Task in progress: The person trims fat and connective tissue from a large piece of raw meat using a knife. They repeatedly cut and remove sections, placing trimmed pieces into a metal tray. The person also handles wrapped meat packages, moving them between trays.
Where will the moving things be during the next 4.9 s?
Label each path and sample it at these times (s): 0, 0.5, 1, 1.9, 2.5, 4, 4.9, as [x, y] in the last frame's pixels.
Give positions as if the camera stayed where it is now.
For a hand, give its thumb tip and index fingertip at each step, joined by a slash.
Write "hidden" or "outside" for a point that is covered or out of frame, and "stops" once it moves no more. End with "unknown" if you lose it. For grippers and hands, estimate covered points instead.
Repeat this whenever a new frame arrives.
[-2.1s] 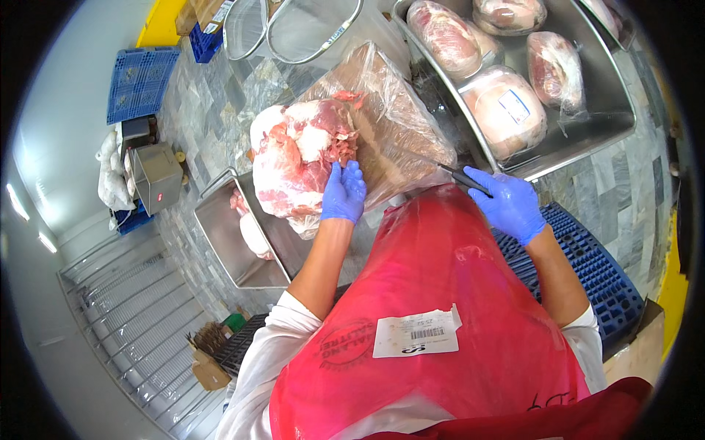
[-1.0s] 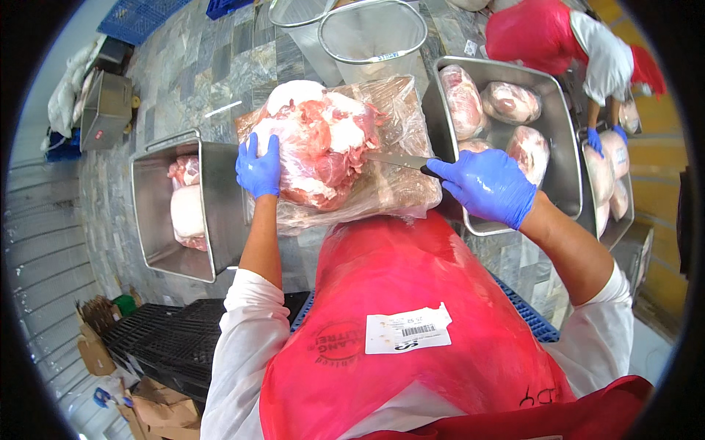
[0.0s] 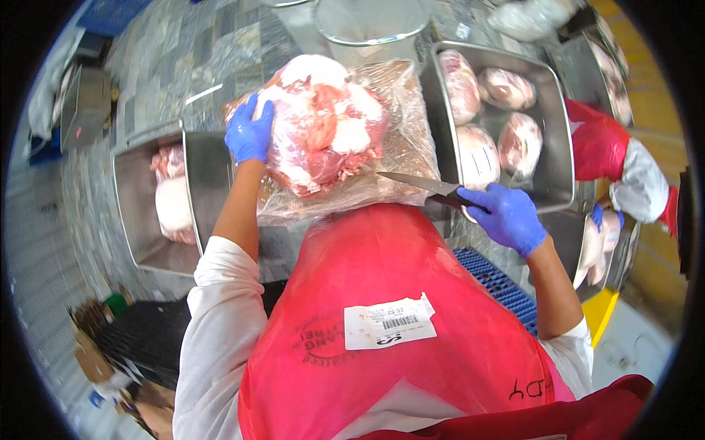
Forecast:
black-handled butcher knife: [438, 187] [412, 206] [409, 193] [381, 152] [445, 188] [458, 169] [455, 176]
left hand: [269, 103]/[253, 97] [295, 79]/[268, 76] [294, 82]/[278, 73] [330, 184]/[314, 148] [302, 178]/[271, 163] [343, 178]/[346, 183] [336, 186]/[339, 183]
right hand: [472, 212]/[465, 194] [440, 250]/[438, 231] [435, 235]/[435, 215] [390, 156]/[392, 146] [467, 221]/[472, 202] [482, 204]/[485, 199] [477, 209]/[479, 203]

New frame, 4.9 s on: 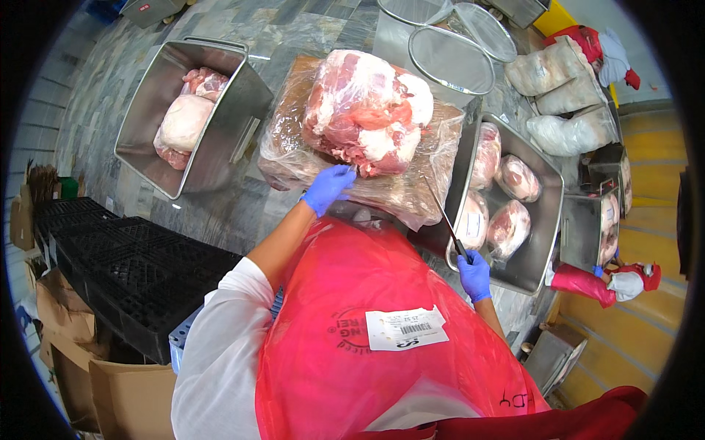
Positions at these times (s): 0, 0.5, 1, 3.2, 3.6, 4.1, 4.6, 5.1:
black-handled butcher knife: [448, 223] [450, 224] [449, 219] [426, 187] stops
left hand: [352, 174]/[354, 174] [357, 185]/[356, 189] [349, 185]/[350, 181] [382, 187]/[368, 162] [381, 190]/[379, 175] [367, 161]/[355, 155] [335, 152]/[330, 152] [313, 141]/[320, 145]
right hand: [459, 257]/[461, 253] [461, 258]/[463, 256] [458, 253]/[459, 251] [352, 136]/[369, 93] [364, 155]/[359, 94] [367, 149]/[367, 96] stops

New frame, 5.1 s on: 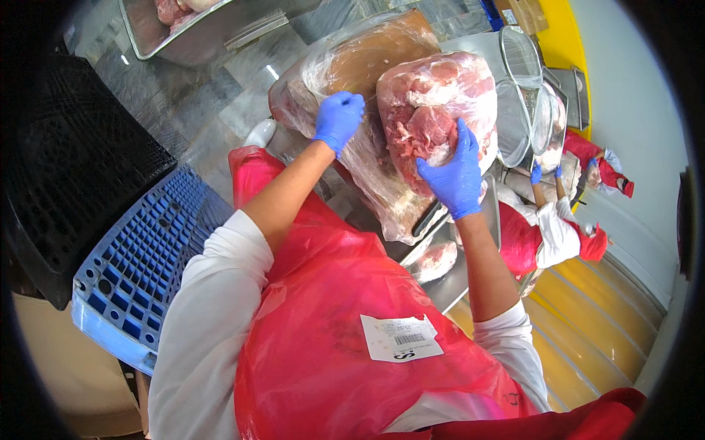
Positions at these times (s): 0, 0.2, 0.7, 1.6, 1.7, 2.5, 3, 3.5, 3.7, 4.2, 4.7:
large piece of raw pork: [437, 113] [440, 111] [444, 105] [455, 107] [456, 108] [445, 115] [452, 130] [409, 100] [406, 101] [400, 104] [399, 98]
black-handled butcher knife: [431, 212] [431, 212] [431, 212] [431, 212] [431, 212] [431, 212] [438, 183] [441, 236] [444, 245] [477, 245] [428, 203]
left hand: [364, 100]/[365, 108] [387, 124]/[373, 129] [405, 154]/[397, 157] [403, 143]/[419, 125] [407, 146]/[421, 128] [399, 156]/[397, 133] [429, 160]/[417, 131] [471, 82]/[475, 58] [468, 83]/[473, 57] [467, 81]/[464, 58] [462, 70]/[458, 47]
right hand: [421, 160]/[463, 120] [416, 153]/[463, 124] [420, 159]/[461, 126] [413, 160]/[455, 126] [413, 161]/[454, 126] [424, 186]/[459, 175] [408, 204]/[418, 206] [419, 273]/[420, 262] [427, 277]/[430, 263] [470, 270]/[462, 259] [402, 233]/[414, 224]

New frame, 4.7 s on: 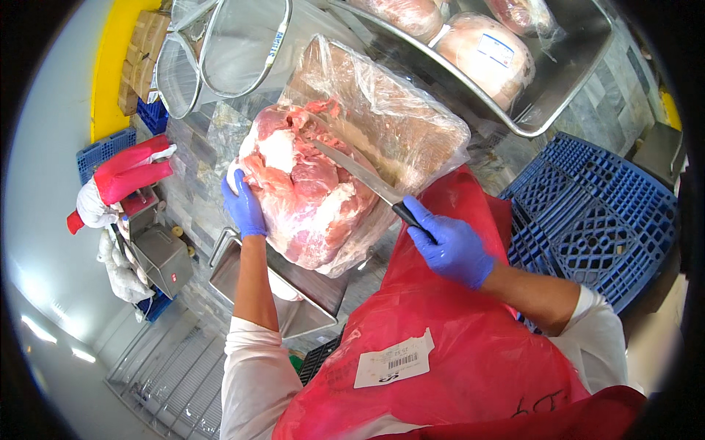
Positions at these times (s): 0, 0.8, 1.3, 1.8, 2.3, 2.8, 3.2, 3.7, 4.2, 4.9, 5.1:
black-handled butcher knife: [377, 186] [406, 140] [387, 175] [393, 168] [404, 130] [375, 165] [368, 166] [429, 146] [444, 174] [422, 125] [402, 120]
left hand: [238, 173]/[227, 175] [236, 174]/[235, 171] [240, 174]/[241, 170] [236, 171]/[237, 168] [230, 161]/[244, 162] [233, 170]/[247, 169] [224, 175]/[229, 175] [309, 118]/[293, 109] [266, 123]/[255, 117] [239, 155]/[238, 160] [243, 156]/[239, 161]
right hand: [413, 233]/[409, 198] [466, 171]/[450, 146] [432, 219]/[421, 186] [438, 214]/[430, 182] [462, 130]/[447, 130] [436, 202]/[423, 175] [404, 209]/[395, 173] [472, 198]/[462, 157] [483, 217]/[473, 185] [497, 150]/[468, 126] [487, 141]/[453, 118]

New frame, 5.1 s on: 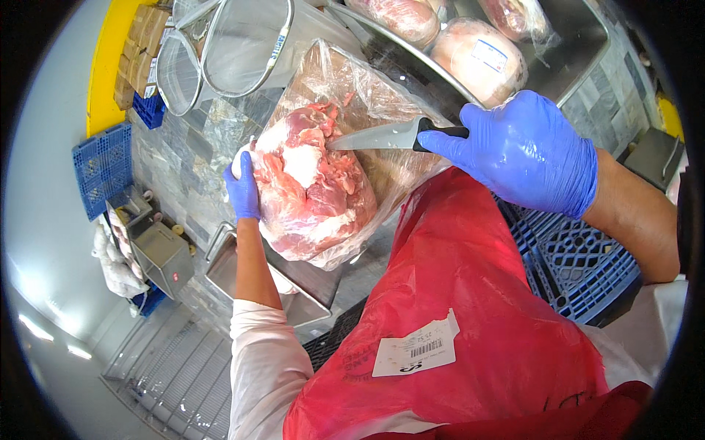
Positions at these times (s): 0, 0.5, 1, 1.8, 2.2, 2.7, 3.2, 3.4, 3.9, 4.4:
large piece of raw pork: [308, 183] [313, 192] [314, 188] [297, 191] [305, 195] [306, 190] [314, 191] stops
black-handled butcher knife: [399, 136] [274, 178] [390, 160] [414, 172] [404, 157] [348, 164] [400, 140] [388, 148] [374, 181] [406, 167]
left hand: [244, 155]/[239, 159] [258, 162]/[236, 174] [262, 149]/[238, 159] [228, 162]/[239, 166] [231, 163]/[246, 165] [227, 161]/[246, 167] [245, 152]/[253, 145] [246, 152]/[255, 145] [235, 155]/[249, 151] [234, 153]/[253, 148]
right hand: [474, 156]/[445, 134] [314, 155]/[304, 146] [457, 173]/[436, 158] [458, 197]/[441, 178] [454, 176]/[435, 159] [378, 200]/[369, 172] [452, 160]/[429, 140] [442, 161]/[424, 147] [420, 215]/[403, 197] [454, 171]/[434, 174]

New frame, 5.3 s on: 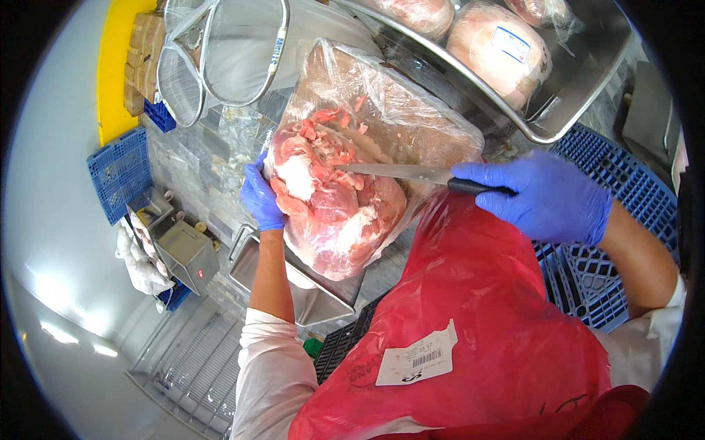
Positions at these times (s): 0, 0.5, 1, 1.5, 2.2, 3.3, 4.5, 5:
large piece of raw pork: [333, 198] [332, 201] [332, 199] [331, 202] [333, 211] stops
black-handled butcher knife: [430, 176] [415, 198] [397, 200] [377, 184] [381, 187] [414, 182] [365, 171] [377, 115]
left hand: [247, 165]/[265, 156] [252, 168]/[267, 159] [251, 167]/[266, 166] [246, 178]/[264, 170] [246, 187]/[265, 178] [248, 188]/[267, 180] [251, 198]/[267, 188] [251, 187]/[269, 180]
right hand: [487, 199]/[471, 177] [465, 242]/[450, 206] [441, 248]/[430, 211] [421, 221]/[408, 190] [417, 221]/[405, 193] [467, 211]/[448, 188] [407, 198]/[391, 173] [420, 144]/[408, 113]

